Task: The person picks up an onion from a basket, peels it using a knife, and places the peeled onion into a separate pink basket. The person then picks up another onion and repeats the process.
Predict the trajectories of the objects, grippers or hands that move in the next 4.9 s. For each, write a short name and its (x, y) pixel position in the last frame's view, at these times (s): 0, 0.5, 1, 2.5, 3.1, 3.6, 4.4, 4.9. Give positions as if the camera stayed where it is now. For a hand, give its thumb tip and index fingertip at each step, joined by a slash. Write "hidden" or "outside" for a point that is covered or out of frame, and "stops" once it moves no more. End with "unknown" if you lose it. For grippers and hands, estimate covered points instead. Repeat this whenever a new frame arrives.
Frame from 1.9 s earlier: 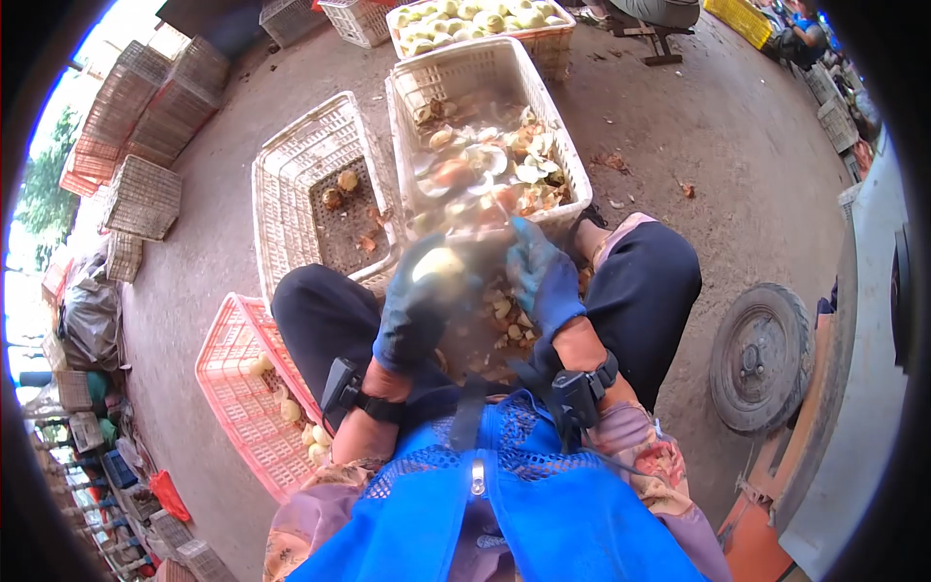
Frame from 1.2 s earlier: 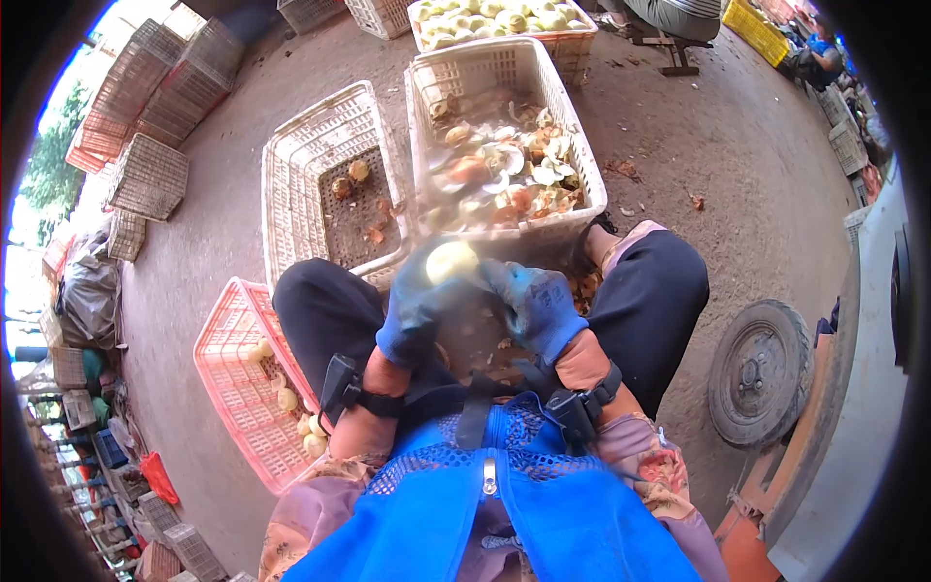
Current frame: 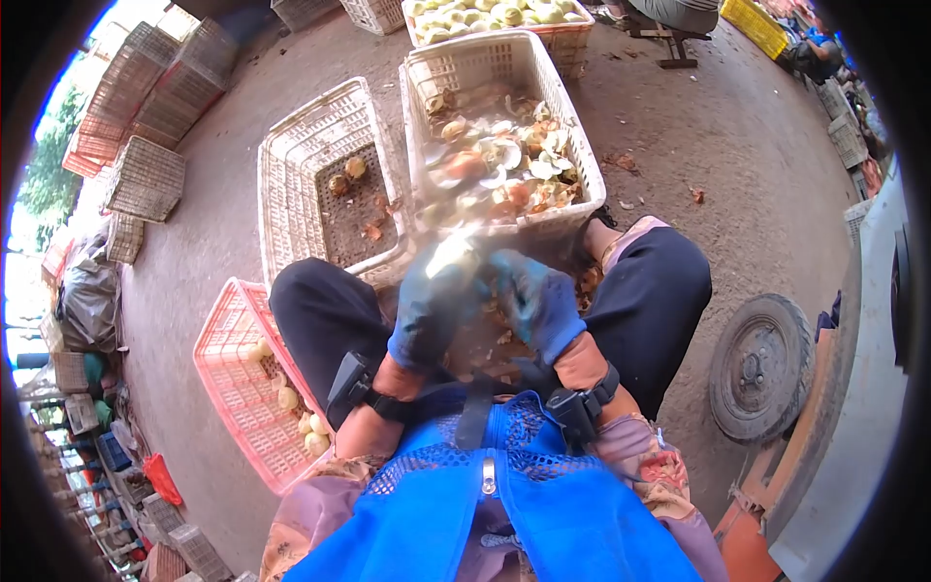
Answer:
peeled white onion: (451, 259) (453, 264) (452, 264) (462, 275) (465, 275) (410, 268) (379, 324) (323, 333)
small curved knife: hidden hidden hidden hidden (542, 246) (542, 239) (486, 254) (503, 269)
left hand: (466, 278)/(467, 254) (464, 284)/(461, 262) (461, 283)/(462, 256) (483, 295)/(421, 214) (482, 299)/(441, 218) (426, 266)/(430, 242) (370, 311)/(390, 296) (332, 356)/(310, 301)
right hand: (498, 277)/(493, 257) (497, 283)/(501, 273) (487, 291)/(493, 279) (504, 285)/(498, 270) (527, 266)/(523, 255) (522, 256)/(511, 245) (477, 280)/(475, 261) (495, 289)/(487, 279)

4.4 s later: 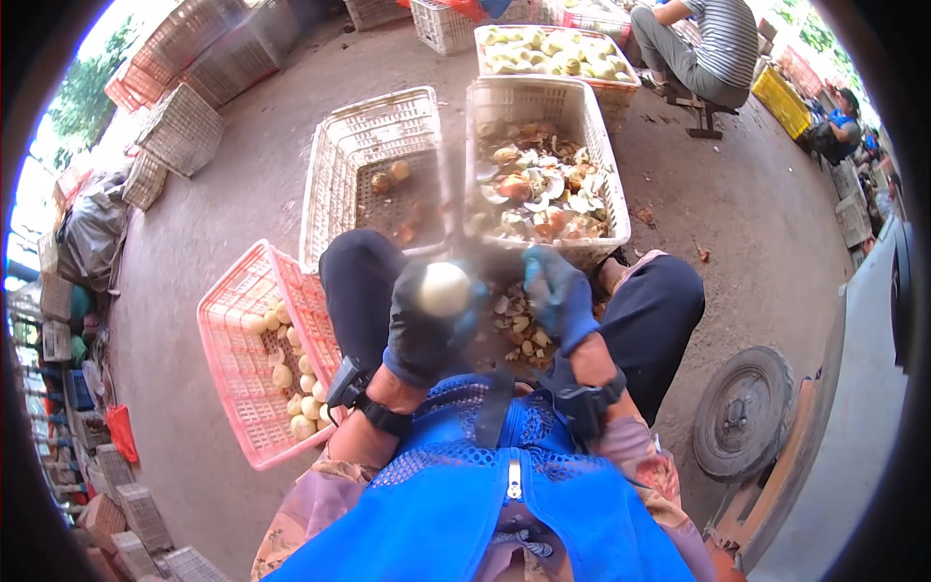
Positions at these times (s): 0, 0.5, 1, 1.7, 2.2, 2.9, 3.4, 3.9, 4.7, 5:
peeled white onion: (444, 290) (389, 287) (399, 289) (429, 282) (442, 285) (446, 278) (444, 271) (436, 267) stops
small curved knife: (538, 255) (543, 275) (443, 274) (517, 253) (515, 269) (511, 291) (465, 278) hidden hidden hidden
left hand: (443, 274)/(456, 269) (396, 308)/(380, 257) (389, 295)/(401, 274) (401, 275)/(425, 264) (415, 274)/(443, 269) (435, 281)/(441, 259) (452, 286)/(427, 253) (453, 283)/(425, 252) (449, 278)/(431, 255) (437, 275)/(426, 249)
right hand: (527, 275)/(526, 260) (533, 291)/(526, 283) (439, 293)/(427, 281) (511, 270)/(521, 262) (522, 281)/(530, 275) (501, 288)/(495, 297) (469, 287)/(466, 280) (463, 293)/(469, 289) (460, 296)/(466, 294) (470, 296)/(473, 283)

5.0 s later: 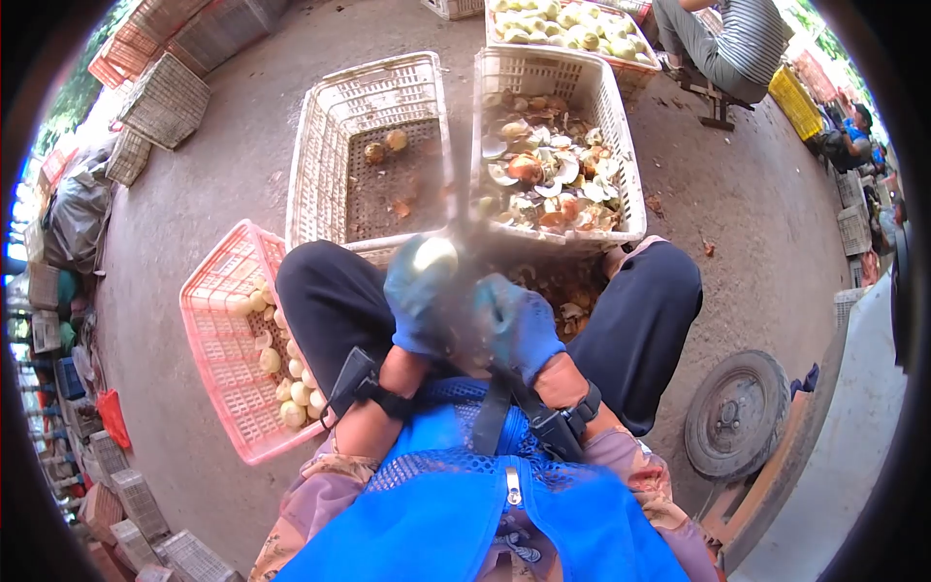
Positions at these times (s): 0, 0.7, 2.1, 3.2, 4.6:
peeled white onion: (435, 259) (468, 290) (486, 294) (463, 281) (471, 285)
small curved knife: hidden hidden (514, 284) (486, 286) (497, 306)
left hand: (441, 270)/(429, 240) (477, 305)/(471, 270) (493, 299)/(482, 269) (487, 294)/(429, 238) (490, 304)/(447, 251)
right hand: (480, 299)/(483, 283) (476, 307)/(469, 279) (495, 292)/(487, 272) (489, 300)/(486, 300) (489, 306)/(495, 313)

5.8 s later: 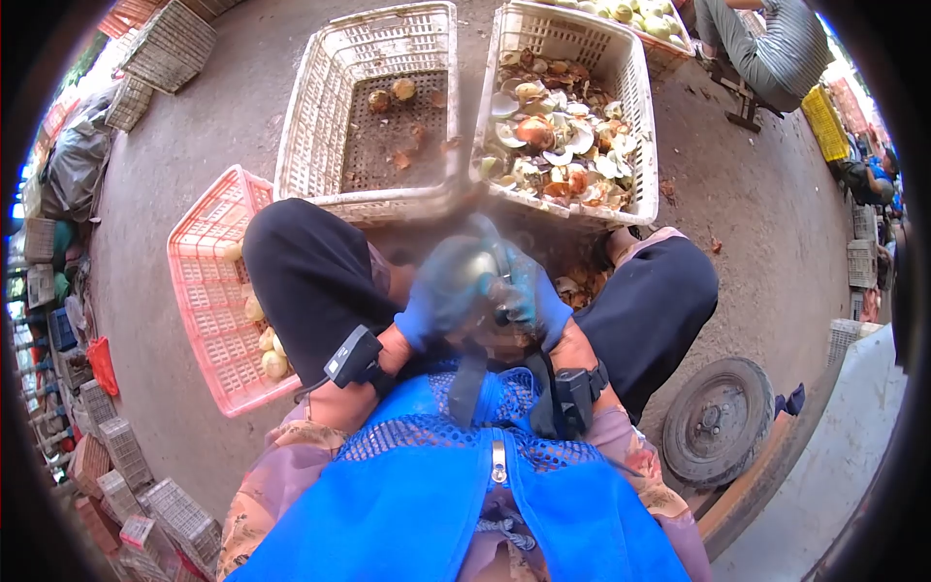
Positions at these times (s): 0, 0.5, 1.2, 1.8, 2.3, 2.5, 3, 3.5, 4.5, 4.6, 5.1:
peeled white onion: (479, 271) (482, 279) (454, 240) (444, 238) (390, 233) (365, 231) (381, 252) (434, 260) (434, 263) (435, 258) (445, 272)
small curved knife: (503, 265) (502, 266) (514, 262) (514, 261) (413, 228) (345, 208) (405, 231) hidden hidden hidden (526, 216)
peeled white onion half: hidden hidden (478, 269) (484, 266) (296, 239) (191, 314) hidden hidden hidden hidden hidden
left hand: (480, 283)/(477, 244) (490, 299)/(487, 255) (475, 266)/(476, 240) (465, 262)/(469, 236) (410, 265)/(412, 239) (377, 260)/(383, 224) (377, 275)/(388, 230) (436, 273)/(443, 243) (439, 284)/(460, 254) (439, 277)/(459, 260) (449, 282)/(470, 260)
right hand: (486, 275)/(479, 231) (492, 279)/(481, 268) (497, 276)/(487, 248) (491, 266)/(484, 246) (319, 246)/(317, 220) (338, 262)/(325, 241) (403, 267)/(395, 238) (452, 274)/(454, 266) (474, 276)/(462, 247) (481, 276)/(468, 250) (496, 246)/(490, 225)

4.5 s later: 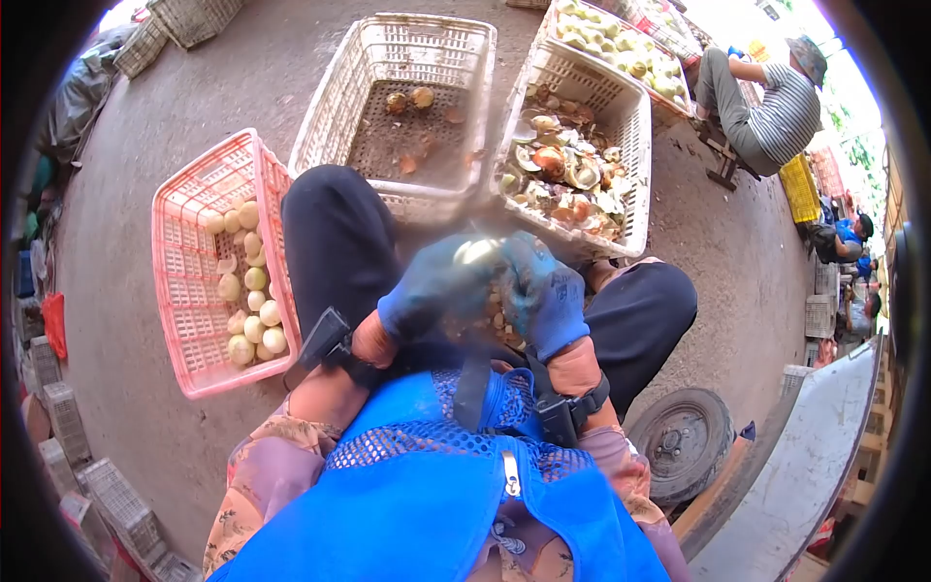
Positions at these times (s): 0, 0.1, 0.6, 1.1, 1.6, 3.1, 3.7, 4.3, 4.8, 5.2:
peeled white onion: (476, 253) (476, 249) (485, 263) (221, 205) hidden hidden hidden hidden hidden hidden
small curved knife: hidden hidden (556, 227) (564, 258) (597, 224) (626, 205) (604, 175) (552, 260) (503, 288) (480, 275)
yellow-brown onion: (422, 97) (422, 97) (422, 97) (422, 97) (422, 97) (428, 110) (552, 147) (520, 241) (478, 243) (468, 243)
left hand: (485, 271)/(500, 249) (489, 264)/(502, 253) (494, 271)/(505, 257) (232, 207)/(231, 187) (257, 106)/(258, 92) (435, 113)/(425, 99) (563, 197)/(536, 76) (518, 282)/(538, 239) (454, 210)/(484, 216) (441, 208)/(466, 214)
right hand: (508, 271)/(502, 243) (511, 273)/(504, 248) (526, 250)/(522, 230) (545, 272)/(545, 255) (584, 259)/(582, 222) (615, 215)/(624, 196) (577, 200)/(569, 172) (543, 266)/(541, 229) (496, 298)/(498, 296) (479, 298)/(488, 295)

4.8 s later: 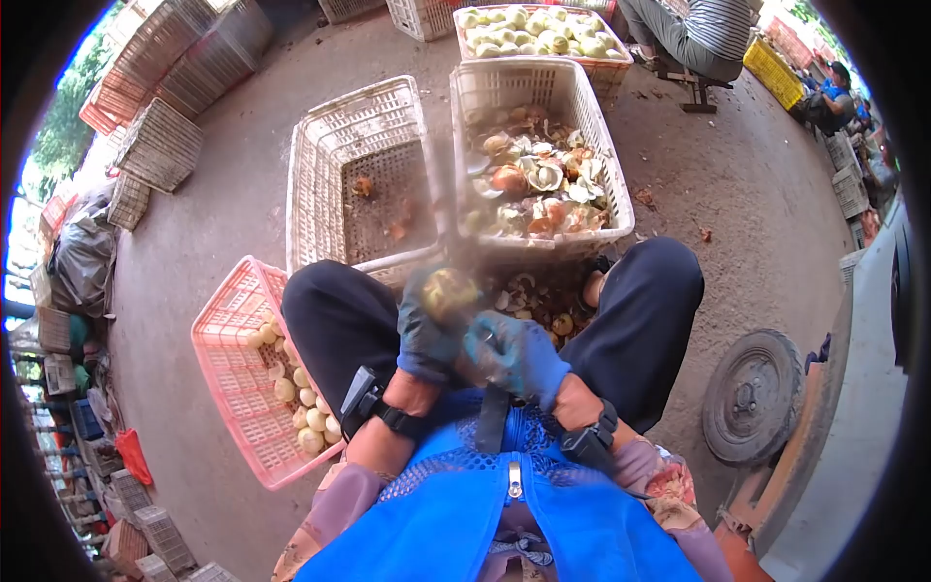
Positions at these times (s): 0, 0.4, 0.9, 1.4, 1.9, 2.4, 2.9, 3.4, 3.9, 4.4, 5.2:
small curved knife: (477, 329) (459, 323) (470, 322) (480, 322) hidden hidden hidden (484, 317) (486, 314) (498, 306) (568, 217)
yellow-brown onion: (449, 294) (447, 295) (450, 295) (447, 289) (469, 293) (458, 282) (481, 288) (451, 282) (454, 278) (459, 286) (496, 248)
left hand: (416, 275)/(447, 267) (410, 275)/(436, 269) (435, 273)/(445, 275) (415, 265)/(442, 265) (460, 284)/(457, 275) (425, 272)/(449, 264) (468, 281)/(484, 268) (427, 257)/(462, 261) (430, 264)/(460, 267) (444, 256)/(465, 261) (516, 247)/(512, 227)
right hand: (471, 341)/(477, 336) (464, 344)/(474, 337) (472, 315)/(481, 312) (477, 333)/(477, 322) (495, 301)/(503, 289) (479, 309)/(478, 269) (498, 297)/(491, 272) (487, 349)/(491, 329) (489, 328)/(491, 325) (508, 321)/(511, 316) (543, 242)/(538, 232)

